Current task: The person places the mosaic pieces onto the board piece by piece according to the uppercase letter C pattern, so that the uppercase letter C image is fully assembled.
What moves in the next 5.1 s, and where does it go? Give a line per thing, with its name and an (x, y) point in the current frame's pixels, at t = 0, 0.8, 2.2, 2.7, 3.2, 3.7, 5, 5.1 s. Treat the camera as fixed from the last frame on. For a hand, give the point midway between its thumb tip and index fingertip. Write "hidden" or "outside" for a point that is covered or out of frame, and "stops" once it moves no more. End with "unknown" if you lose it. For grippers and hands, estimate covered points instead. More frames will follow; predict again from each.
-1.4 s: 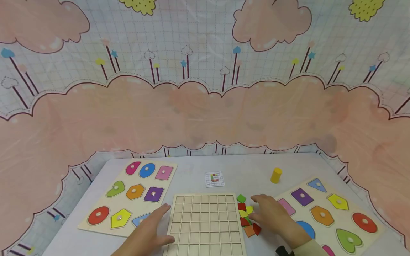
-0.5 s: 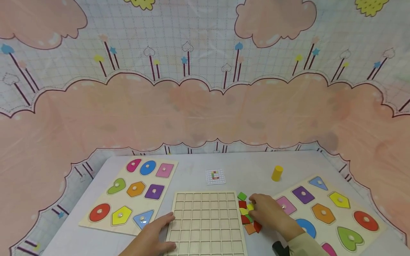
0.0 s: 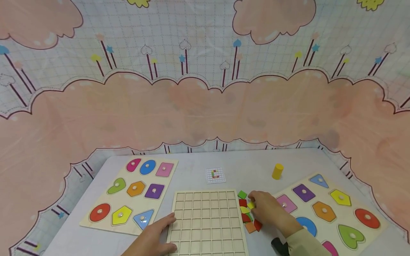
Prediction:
yellow quarter-circle mosaic piece: (251, 206) (251, 205) (243, 201) (232, 201) (223, 200) (216, 202) stops
right hand: (246, 204) (245, 204) (237, 201) (225, 200) (217, 198) (210, 199) stops

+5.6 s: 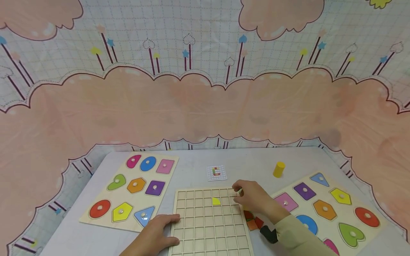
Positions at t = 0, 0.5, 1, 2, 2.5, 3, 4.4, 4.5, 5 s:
red square mosaic piece: hidden (245, 201) (245, 201) (246, 200) (247, 199) (244, 198) (215, 195) (214, 196) (210, 198)
right hand: (228, 194) (238, 194) (240, 195) (242, 199) (244, 198) (242, 197) (212, 194) (211, 194) (207, 196)

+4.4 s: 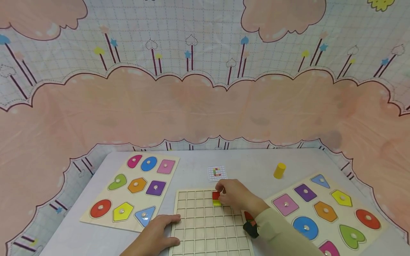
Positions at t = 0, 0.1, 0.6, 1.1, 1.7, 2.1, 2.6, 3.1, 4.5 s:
red square mosaic piece: (216, 196) (215, 196) (211, 198) (210, 201) stops
right hand: (213, 195) (212, 195) (208, 197) (207, 199) (206, 200) (206, 200) (212, 197) (225, 195) (239, 205)

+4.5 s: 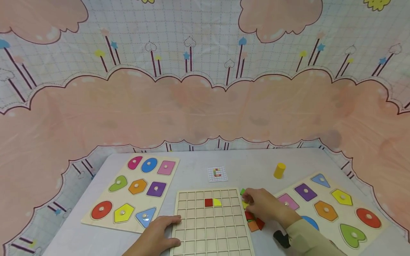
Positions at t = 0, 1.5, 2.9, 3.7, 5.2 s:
yellow quarter-circle mosaic piece: (245, 206) (247, 202) (246, 202) (219, 200) (200, 204)
right hand: (239, 205) (241, 200) (243, 200) (216, 198) (197, 203)

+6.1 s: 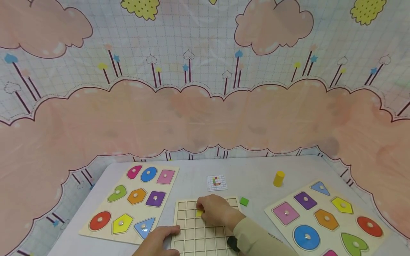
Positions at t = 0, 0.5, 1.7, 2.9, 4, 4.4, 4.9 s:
green square mosaic piece: (244, 201) (244, 201) (245, 201) (245, 203) (244, 204) (244, 203) (237, 205)
right hand: (196, 213) (196, 212) (238, 202) (242, 201) (242, 202) (242, 202) (233, 205)

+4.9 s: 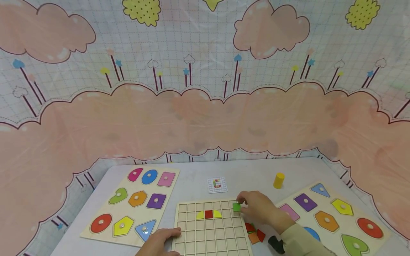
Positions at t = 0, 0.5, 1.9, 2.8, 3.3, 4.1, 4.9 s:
green square mosaic piece: (237, 207) (228, 211) (209, 220) (201, 223) stops
right hand: (234, 206) (225, 210) (206, 220) (198, 221) (197, 221) (197, 221) (216, 214)

